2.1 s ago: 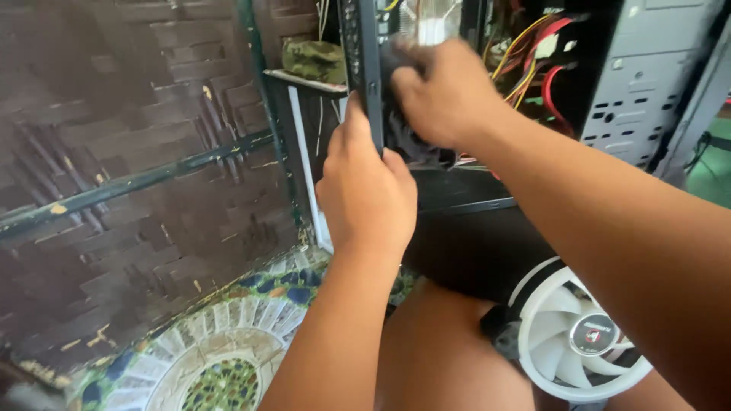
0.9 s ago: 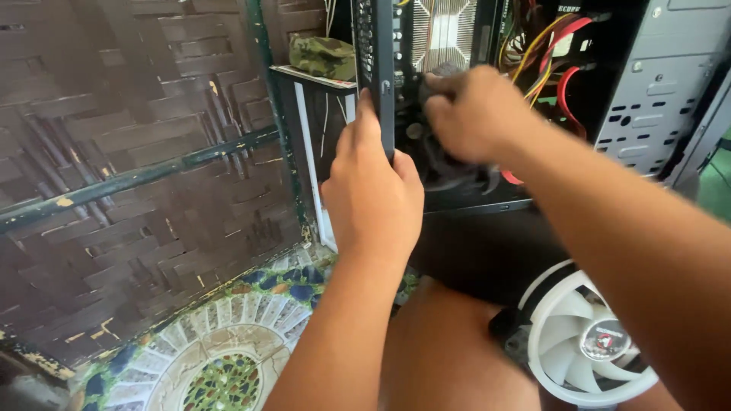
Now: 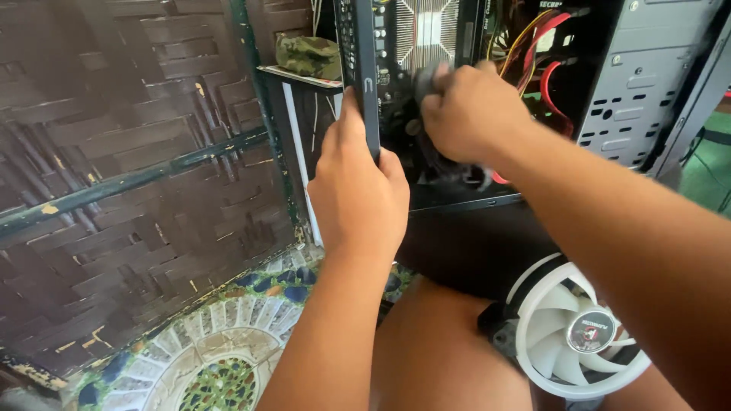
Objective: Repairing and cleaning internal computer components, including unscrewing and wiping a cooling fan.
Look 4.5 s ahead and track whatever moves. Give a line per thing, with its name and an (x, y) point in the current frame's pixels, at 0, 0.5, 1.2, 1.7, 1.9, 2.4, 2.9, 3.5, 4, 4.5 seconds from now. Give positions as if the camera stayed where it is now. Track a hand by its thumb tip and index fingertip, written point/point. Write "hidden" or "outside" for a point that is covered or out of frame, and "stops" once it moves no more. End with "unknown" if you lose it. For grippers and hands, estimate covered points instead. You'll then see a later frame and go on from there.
gray cleaning cloth: (440, 148) (457, 131) (451, 155) (444, 152) (463, 98) (517, 111) (539, 136) (495, 123) (495, 111) (558, 101)
small black CPU fan: hidden hidden hidden hidden hidden hidden (436, 105) (418, 76) (407, 80) (430, 94)
left hand: (381, 153)/(343, 86) (382, 154)/(345, 86) (384, 152)/(348, 85) (383, 157)/(349, 92) (416, 162)/(386, 92) (420, 138)/(399, 94) (408, 113)/(395, 92) (399, 87)/(399, 61) (383, 82)/(390, 63) (405, 102)/(420, 71)
right hand: (432, 86)/(444, 78) (445, 63)/(452, 41) (430, 90)/(425, 74) (437, 87)/(433, 87) (490, 40)/(473, 56) (554, 65)/(539, 72) (597, 120)/(557, 86) (526, 49)/(476, 24) (495, 50)/(486, 51) (541, 19)/(524, 33)

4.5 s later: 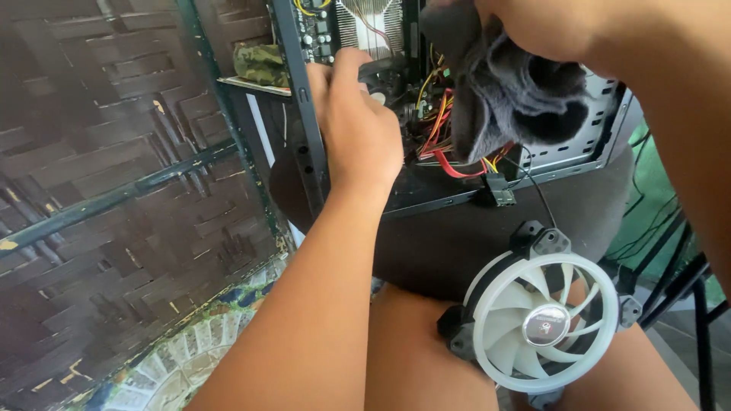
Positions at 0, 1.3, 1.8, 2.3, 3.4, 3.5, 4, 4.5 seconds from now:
gray cleaning cloth: (508, 89) (430, 175) (530, 243) (615, 301) (583, 372) stops
small black CPU fan: (383, 86) (383, 58) (396, 53) (395, 68) (387, 61) (388, 62) (392, 63) (391, 49)
left hand: (359, 95)/(370, 63) (370, 63)/(355, 44) (376, 65)/(357, 43) (373, 71)/(353, 53) (379, 74)/(361, 53) (378, 74)/(361, 52) (378, 74)/(361, 52) (376, 63)/(360, 43)
right hand: (485, 8)/(472, 22) (434, 171)/(436, 165) unknown

